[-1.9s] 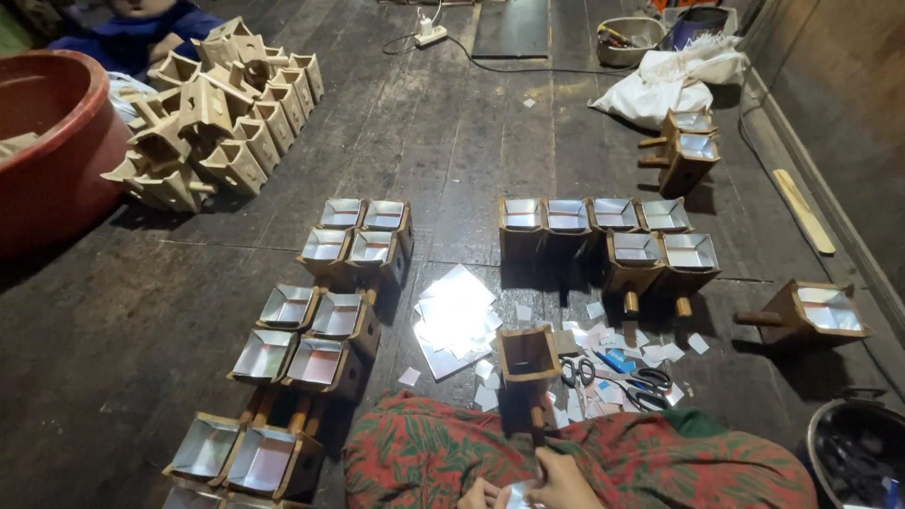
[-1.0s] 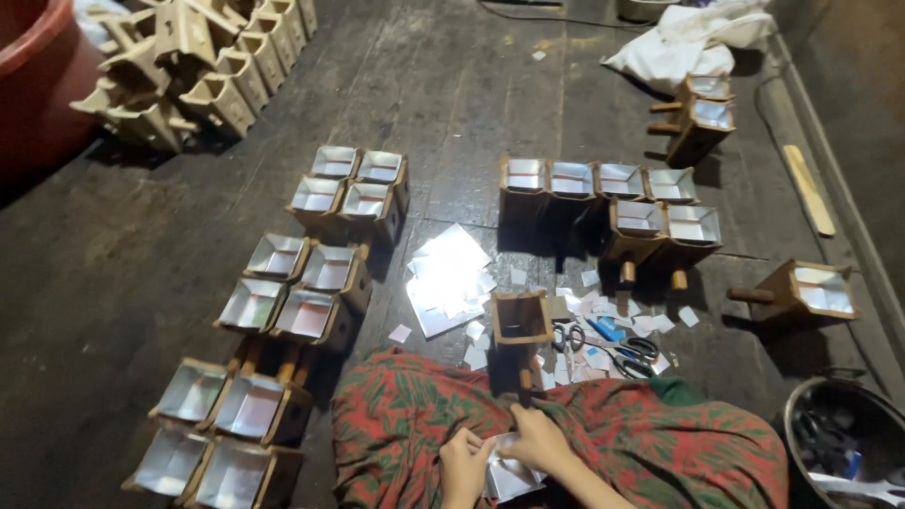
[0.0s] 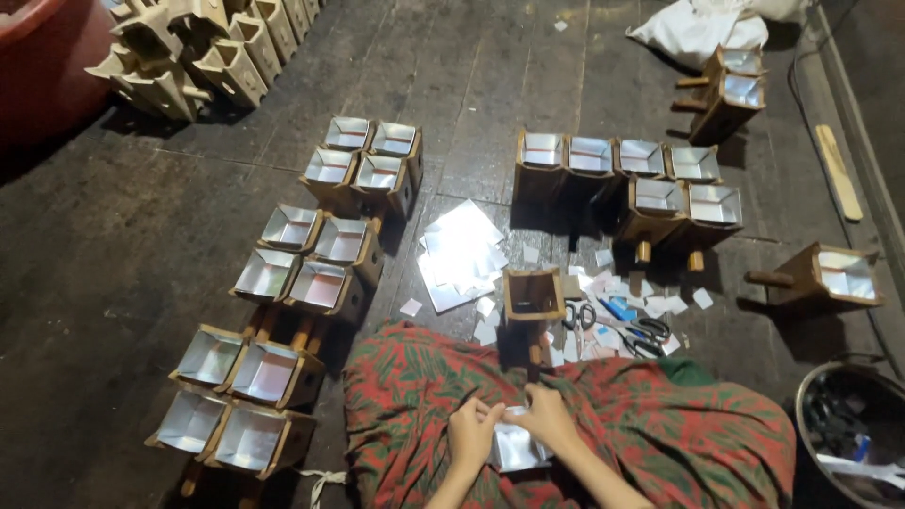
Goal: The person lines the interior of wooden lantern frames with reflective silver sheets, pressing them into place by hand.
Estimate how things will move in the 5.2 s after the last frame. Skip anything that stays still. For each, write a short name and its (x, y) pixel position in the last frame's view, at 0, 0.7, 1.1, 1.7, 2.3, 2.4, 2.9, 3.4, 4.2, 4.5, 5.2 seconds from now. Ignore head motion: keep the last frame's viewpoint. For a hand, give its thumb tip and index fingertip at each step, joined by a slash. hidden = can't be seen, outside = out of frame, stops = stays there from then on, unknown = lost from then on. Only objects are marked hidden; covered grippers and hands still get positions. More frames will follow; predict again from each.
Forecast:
folded silver sheet liner: (518, 443) (518, 444) (522, 445) (521, 442) (505, 392) (508, 395) (507, 392) (507, 397) (517, 397) (513, 394) (511, 392)
left hand: (502, 406)/(488, 420) (497, 432)/(490, 422) (499, 433)/(491, 426) (499, 426)/(490, 425) (476, 401)/(472, 401) (481, 406)/(476, 400) (475, 393)/(477, 388) (505, 410)/(486, 382) (509, 393)/(497, 383) (501, 385)/(497, 377) (496, 373)/(494, 365)
right hand: (501, 412)/(534, 409) (498, 416)/(528, 415) (525, 414)/(535, 414) (538, 415)/(534, 415) (544, 386)/(537, 378) (538, 391)/(535, 379) (537, 396)/(536, 387) (530, 416)/(535, 379) (558, 404)/(550, 404) (543, 414)/(543, 422) (572, 393)/(557, 383)

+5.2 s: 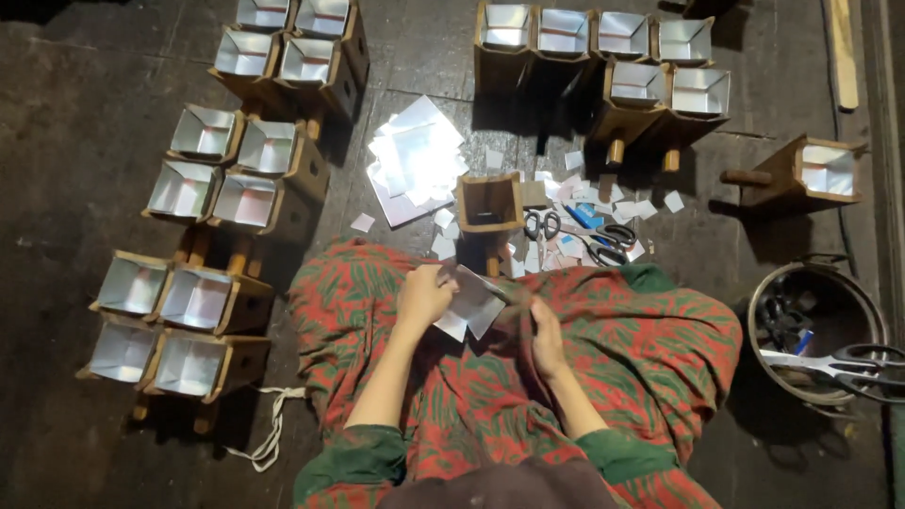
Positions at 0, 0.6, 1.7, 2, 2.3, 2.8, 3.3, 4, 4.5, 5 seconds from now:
folded silver sheet liner: (471, 304) (470, 294) (463, 302) (409, 266) (468, 307) (473, 305) (434, 274) (390, 268) (457, 322) (466, 311)
left hand: (455, 286)/(453, 278) (476, 294)/(449, 287) (459, 304)/(448, 291) (422, 263)/(396, 266) (454, 310)/(446, 292) (477, 301)/(462, 302) (424, 278)/(415, 270) (381, 266)/(361, 260) (444, 315)/(437, 303) (468, 316)/(451, 317)
right hand: (534, 302)/(520, 294) (496, 320)/(496, 327) (490, 324)/(486, 327) (515, 345)/(510, 349) (516, 316)/(509, 321) (501, 322)/(499, 342) (536, 322)/(532, 338) (525, 341)/(520, 356) (488, 328)/(496, 337) (494, 332)/(499, 353)

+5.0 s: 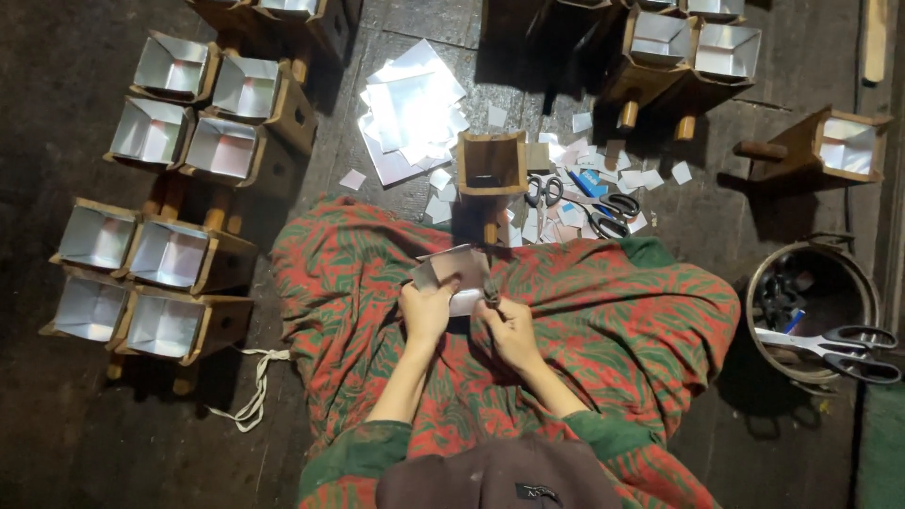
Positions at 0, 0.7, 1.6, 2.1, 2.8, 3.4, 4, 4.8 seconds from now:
folded silver sheet liner: (455, 277) (439, 286) (443, 296) (437, 296) (445, 297) (440, 312) (432, 330) (416, 242)
left hand: (456, 283)/(439, 283) (444, 290)/(428, 299) (419, 289)/(427, 284) (426, 295)/(421, 282) (424, 287)/(430, 266) (427, 292)/(425, 285) (429, 315)/(419, 305) (393, 240)/(389, 212)
right hand: (484, 300)/(488, 321) (475, 302)/(480, 315) (476, 303)/(487, 324) (487, 295)/(475, 302) (477, 320)/(477, 330) (473, 314)/(473, 325) (469, 324)/(465, 308) (476, 325)/(476, 318)

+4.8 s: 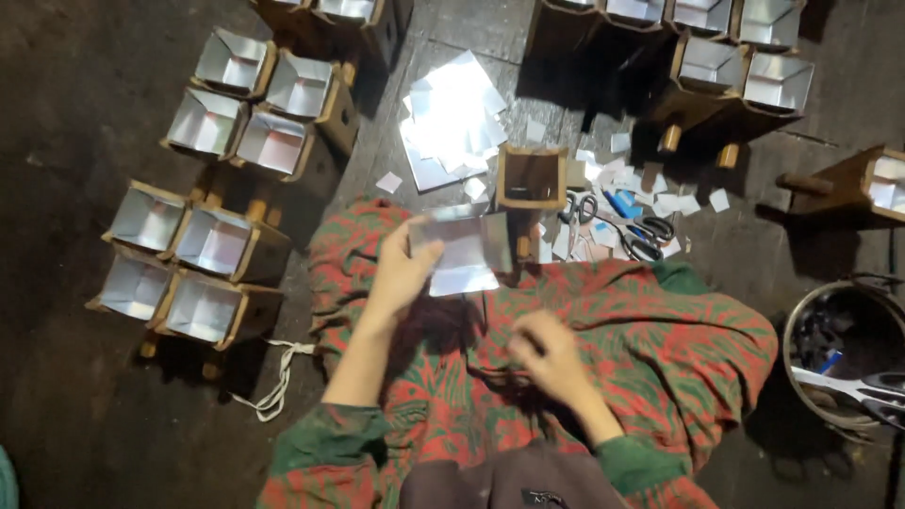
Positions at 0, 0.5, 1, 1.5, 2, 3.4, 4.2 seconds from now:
folded silver sheet liner: (461, 250) (474, 241) (516, 207) (520, 217) (519, 211) (509, 207) (516, 237)
wooden lantern frame with handle: (532, 181) (522, 206) (531, 136) (531, 136) (531, 136) (519, 183) (524, 224)
left hand: (440, 247)/(437, 219) (445, 231)/(449, 222) (499, 186)/(497, 179) (490, 204)/(483, 202) (495, 198)/(489, 197) (530, 224)/(484, 173) (500, 224)/(489, 200)
right hand: (512, 339)/(513, 332) (504, 265)/(519, 277) (553, 199)/(548, 199) (560, 197)/(563, 198) (542, 196)/(561, 189) (511, 221)/(541, 183) (560, 247)/(572, 227)

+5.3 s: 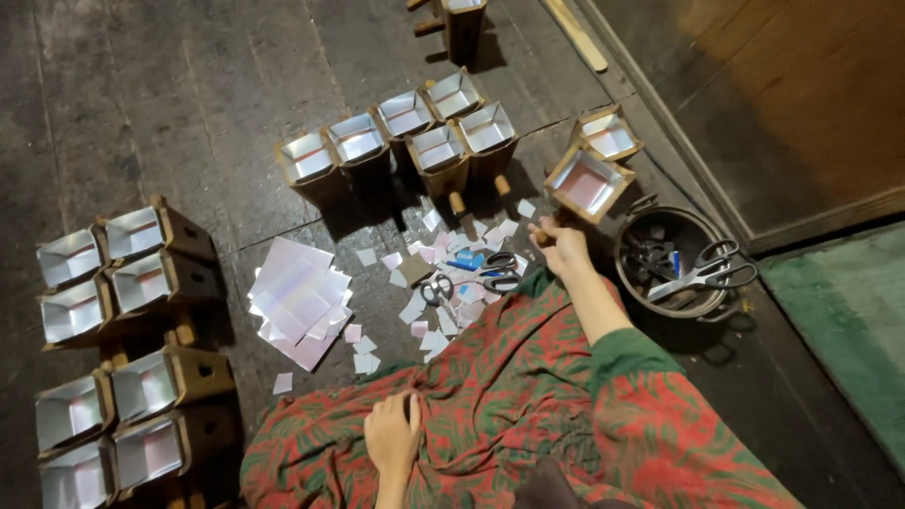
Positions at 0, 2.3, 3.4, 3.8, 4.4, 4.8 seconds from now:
folded silver sheet liner: (587, 184) (605, 133) stops
wooden lantern frame with handle: (585, 187) (599, 140) stops
wooden lantern frame with handle: (438, 160) (438, 160) (378, 317) (375, 323) (372, 329) (366, 336)
folded silver sheet liner: (437, 147) (437, 147) (375, 311) (373, 317) (369, 327) (362, 334)
left hand: (415, 398)/(410, 397) (413, 390)/(413, 405) (406, 400)/(402, 401) (336, 358)/(340, 349) (355, 347)/(340, 328) (345, 358)/(335, 321)
right hand: (542, 222)/(543, 219) (480, 179)/(486, 169) (399, 357)/(401, 358) (425, 295)/(429, 283) (385, 313)/(379, 296) (383, 322)/(370, 300)

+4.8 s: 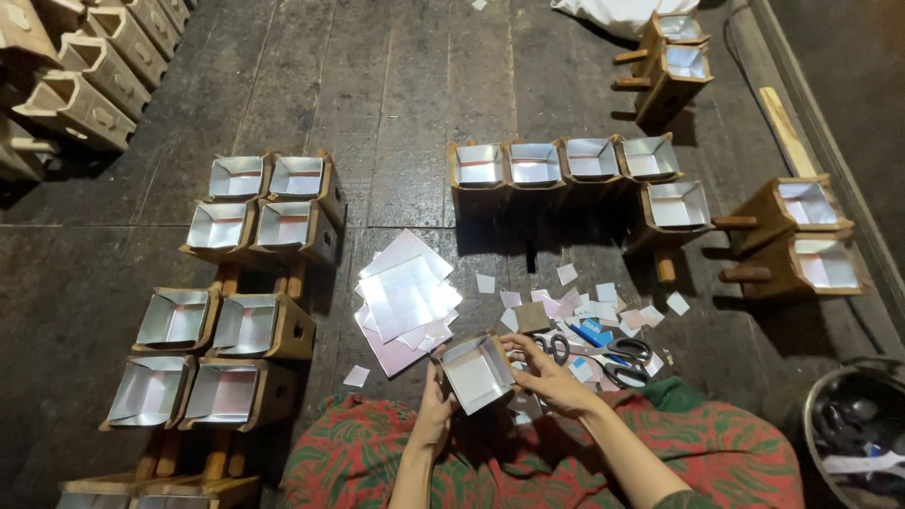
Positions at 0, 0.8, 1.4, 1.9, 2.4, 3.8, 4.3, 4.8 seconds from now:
wooden lantern frame with handle: (477, 378) (485, 370) (483, 351) stops
folded silver sheet liner: (477, 375) (485, 376) (483, 443) (481, 443) (472, 470) hidden hidden (489, 488)
left hand: (455, 395)/(445, 345) (495, 403)/(442, 346) (492, 445)/(468, 425) (499, 464)/(495, 448) (489, 492)/(477, 460) unknown
right hand: (509, 373)/(497, 341) (538, 355)/(522, 373) (526, 450)/(529, 448) (557, 479)/(574, 481) (558, 464)/(576, 462) unknown

